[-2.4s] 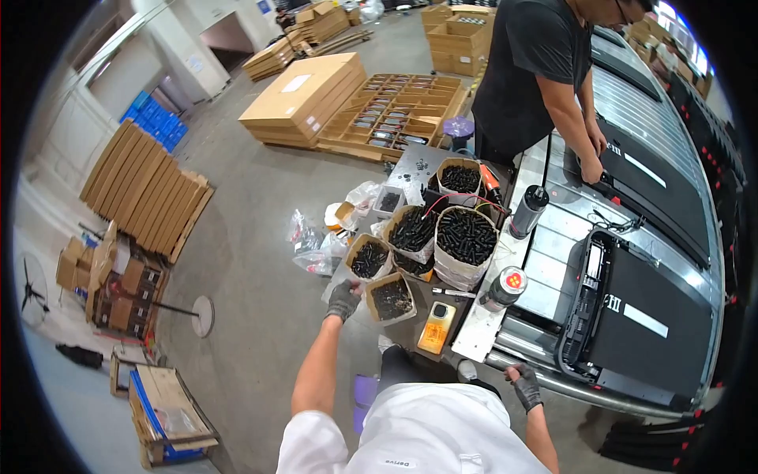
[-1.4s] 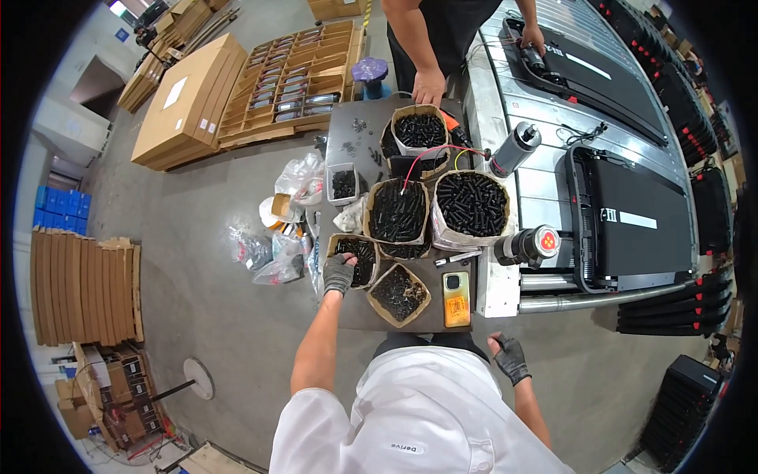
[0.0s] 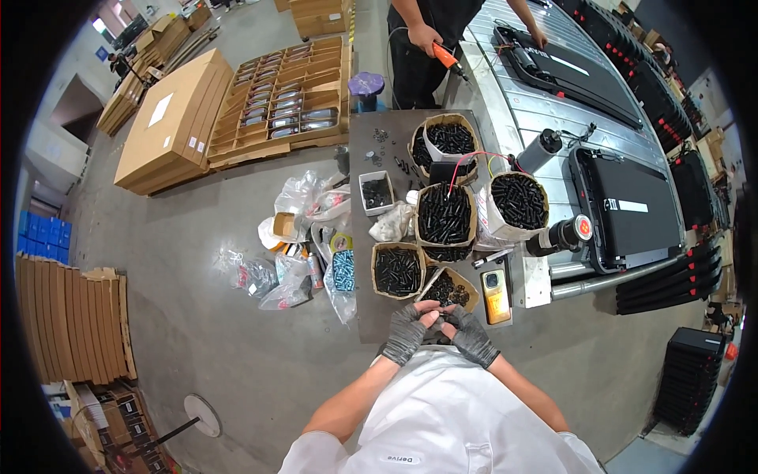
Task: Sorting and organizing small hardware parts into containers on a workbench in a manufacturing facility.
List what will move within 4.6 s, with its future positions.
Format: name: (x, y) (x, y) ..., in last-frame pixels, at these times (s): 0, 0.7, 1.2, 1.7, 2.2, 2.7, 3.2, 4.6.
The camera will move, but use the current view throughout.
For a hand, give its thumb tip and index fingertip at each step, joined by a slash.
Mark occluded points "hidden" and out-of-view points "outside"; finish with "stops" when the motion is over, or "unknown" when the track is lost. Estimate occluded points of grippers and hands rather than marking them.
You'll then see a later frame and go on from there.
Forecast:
small bunch of black bolts: (435, 310) (393, 267) (338, 284) (341, 310) (339, 302) (340, 299) (367, 303) (375, 325)
left hand: (435, 313)/(436, 306) (394, 272)/(391, 262) (338, 287)/(340, 286) (336, 313)/(334, 313) (333, 303)/(332, 302) (335, 300)/(333, 299) (361, 304)/(360, 302) (372, 328)/(370, 324)
right hand: (441, 325)/(442, 317) (399, 266)/(400, 265) (387, 192)/(384, 183) (380, 211)/(375, 193) (382, 199)/(375, 198) (383, 186)/(380, 184) (443, 296)/(439, 293) (440, 309)/(430, 297)

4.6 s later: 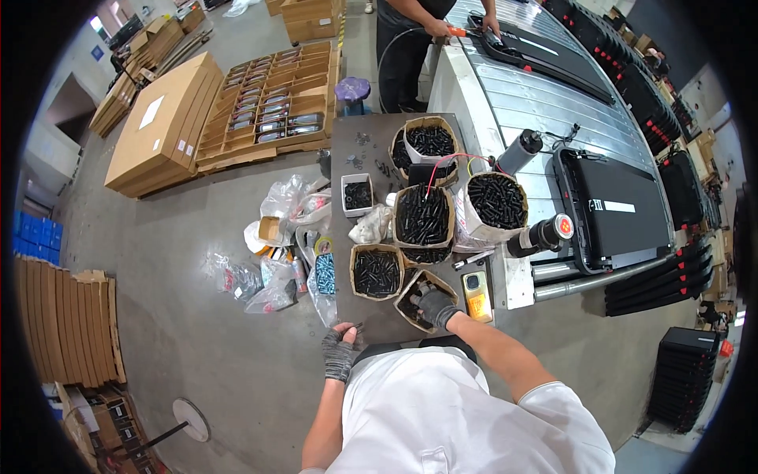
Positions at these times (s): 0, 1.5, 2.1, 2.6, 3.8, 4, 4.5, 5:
small bunch of black bolts: (356, 327) (327, 321) (330, 307) (341, 306) (346, 301) (356, 303) (387, 314) (409, 318)
handful of black washers: (420, 292) (376, 143) stops
left hand: (353, 329)/(351, 326) (321, 323)/(321, 324) (323, 308)/(323, 309) (335, 307)/(335, 304) (344, 304)/(344, 301) (351, 304)/(352, 300) (384, 309)/(383, 305) (404, 317)/(401, 312)
right hand: (423, 311)/(413, 299) (382, 142)/(381, 141) (390, 128)/(384, 124) (438, 308)/(432, 288) (387, 283)/(376, 270) (412, 287)/(402, 274) (428, 305)/(423, 293) (444, 297)/(433, 289)

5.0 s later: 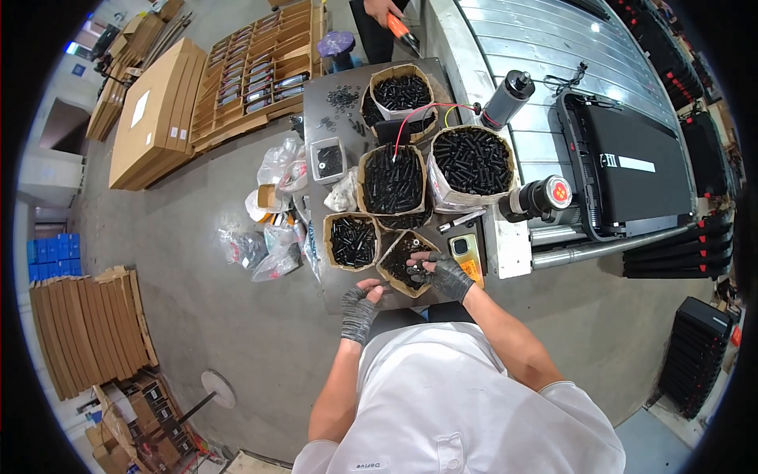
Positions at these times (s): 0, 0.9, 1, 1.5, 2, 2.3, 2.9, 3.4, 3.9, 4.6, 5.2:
small bunch of black bolts: (386, 289) (388, 280) (388, 279) (382, 279) (392, 270) (396, 268) (401, 264) (402, 264) (403, 262) (392, 269) (393, 270)
right hand: (425, 265)/(414, 256) (421, 264)/(422, 250) (419, 266)/(419, 245) (417, 263)/(410, 252) (421, 266)/(415, 258) (420, 269)/(415, 266) (416, 267)/(414, 260) (414, 268)/(411, 262) (408, 270)/(408, 263) (432, 267)/(420, 261) (430, 263)/(425, 264)

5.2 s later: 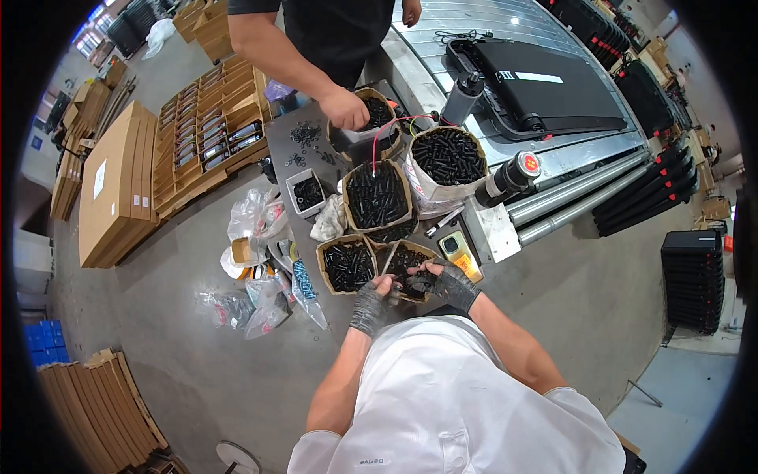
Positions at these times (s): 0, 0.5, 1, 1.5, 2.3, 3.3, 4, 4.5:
right hand: (429, 265)/(424, 267) (430, 269)/(419, 265) (429, 274)/(422, 263) (424, 273)/(422, 263) (437, 279)/(420, 262) (418, 270)/(417, 269) (410, 281)/(409, 271) (411, 275)/(411, 271)

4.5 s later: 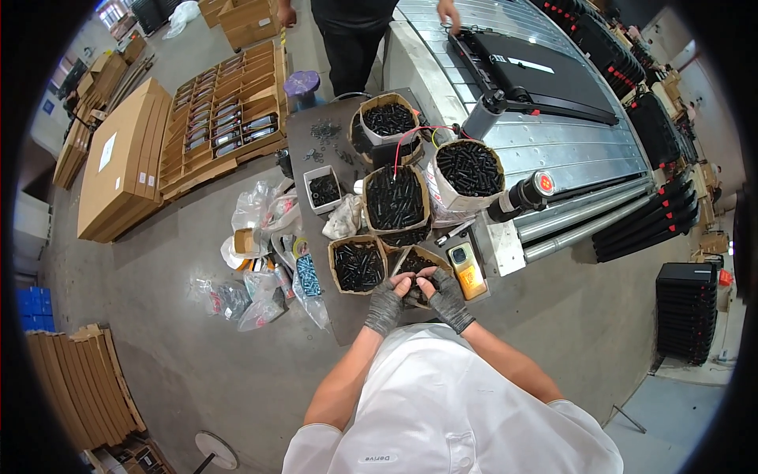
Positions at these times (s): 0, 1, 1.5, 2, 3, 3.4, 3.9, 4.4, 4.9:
small bunch of black bolts: (413, 278) (416, 269) (418, 264) hidden hidden hidden hidden hidden hidden
few black bolts: hidden hidden hidden hidden hidden hidden (363, 275) (401, 271) (398, 266)
left hand: (407, 280)/(411, 272) (414, 275)/(413, 267) (414, 270)/(417, 261) (405, 192)/(404, 189) (368, 278)/(372, 261) (375, 285)/(374, 269) (365, 269)/(364, 266) (402, 270)/(401, 264) (391, 264)/(398, 260)
right hand: (422, 280)/(421, 276) (427, 267)/(414, 270) (424, 262)/(409, 272) (428, 285)/(420, 278) (434, 284)/(429, 278) (432, 286)/(428, 281) (426, 283)/(422, 280) (409, 276)/(402, 275) (430, 271)/(423, 268)

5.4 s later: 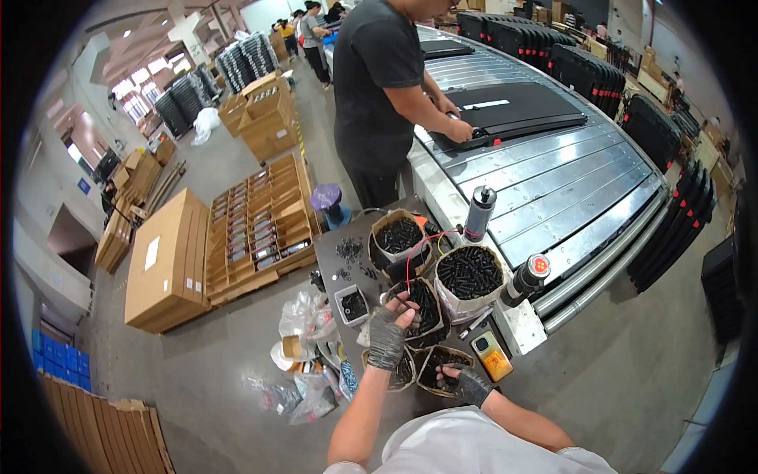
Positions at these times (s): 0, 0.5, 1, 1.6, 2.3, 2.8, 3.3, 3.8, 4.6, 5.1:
few black bolts: (413, 310) (410, 265) (408, 261) (377, 331) (370, 316) (436, 387) (419, 390) hidden hidden hidden
left hand: (412, 311)/(409, 295) (408, 268)/(408, 256) (393, 258)/(402, 255) (375, 332)/(375, 324) (375, 322)/(370, 317) (434, 386)/(433, 382) (415, 388)/(418, 386) (399, 379)/(392, 377) (402, 371)/(403, 358) (408, 377)/(410, 366)
right hand: (446, 370)/(444, 368) (442, 370)/(438, 369) (440, 371)/(433, 370) (441, 372)/(436, 372) (450, 376)/(448, 375) (442, 385)/(438, 386) (453, 380)/(451, 378) stops

